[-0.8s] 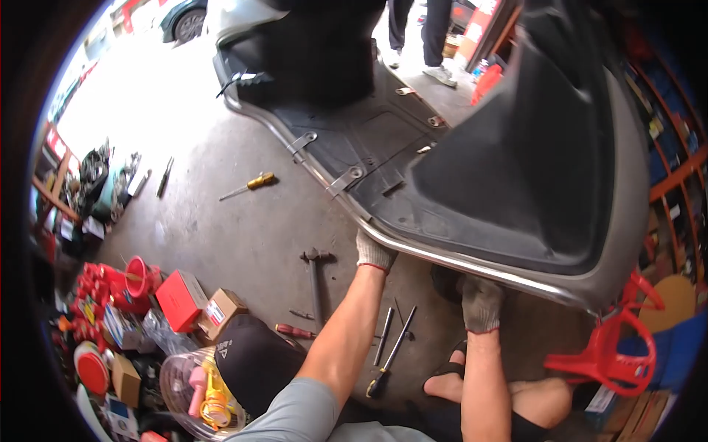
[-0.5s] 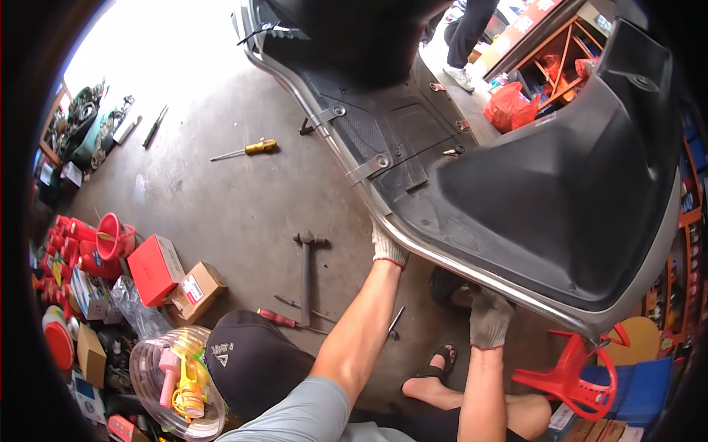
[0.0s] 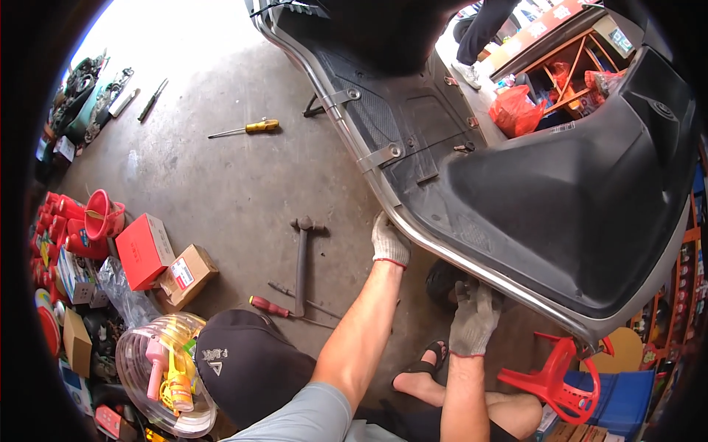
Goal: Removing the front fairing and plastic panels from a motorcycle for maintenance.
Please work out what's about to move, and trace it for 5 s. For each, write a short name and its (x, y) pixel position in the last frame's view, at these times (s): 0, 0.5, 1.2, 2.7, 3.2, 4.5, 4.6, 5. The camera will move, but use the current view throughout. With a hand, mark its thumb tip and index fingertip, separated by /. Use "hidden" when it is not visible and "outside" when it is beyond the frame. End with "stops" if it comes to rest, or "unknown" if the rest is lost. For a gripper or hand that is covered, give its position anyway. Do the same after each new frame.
thin metal pick tool with small dark handle: (380, 305) (380, 305) (380, 305) (377, 296) (393, 317) (380, 236) (375, 235) (365, 225)
left hand: (383, 210)/(392, 203) (379, 206)/(385, 201) (385, 211)/(389, 202) (382, 207)/(390, 204) (383, 207)/(391, 203) (363, 234)/(374, 228) (361, 239)/(374, 233) (359, 241)/(374, 232)
right hand: (483, 285)/(492, 273) (393, 318)/(391, 317) (379, 319)/(391, 316) (382, 314)/(391, 310) (384, 333)/(390, 330) (368, 252)/(359, 255) (363, 245)/(355, 248) (349, 235)/(345, 234)

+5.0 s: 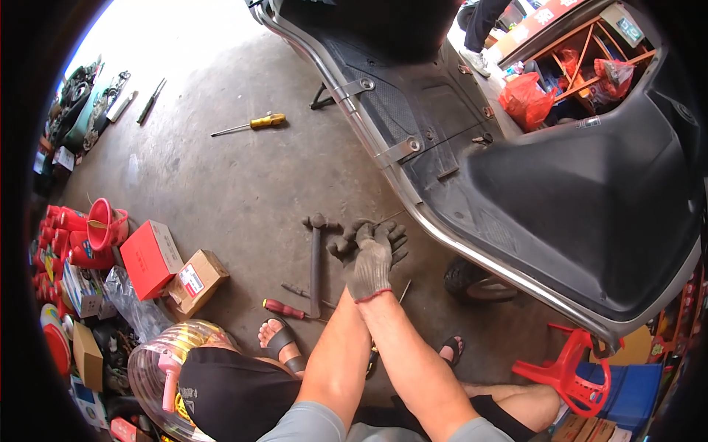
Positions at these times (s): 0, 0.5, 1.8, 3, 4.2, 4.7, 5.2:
thin metal pick tool with small dark handle: (384, 222) (391, 238) (398, 215) (468, 308) (417, 346) stops
left hand: (377, 237)/(392, 228) (388, 248)/(395, 241) (404, 219)/(413, 214) (402, 208)/(416, 198) (396, 203)/(412, 191) (396, 180)/(386, 170) (509, 266)/(510, 248)
right hand: (369, 233)/(364, 233) (395, 246)/(389, 250) (376, 217)/(365, 218) (461, 320)/(453, 313) (562, 304)/(549, 299) (520, 326)/(527, 313) (516, 323)/(520, 310)

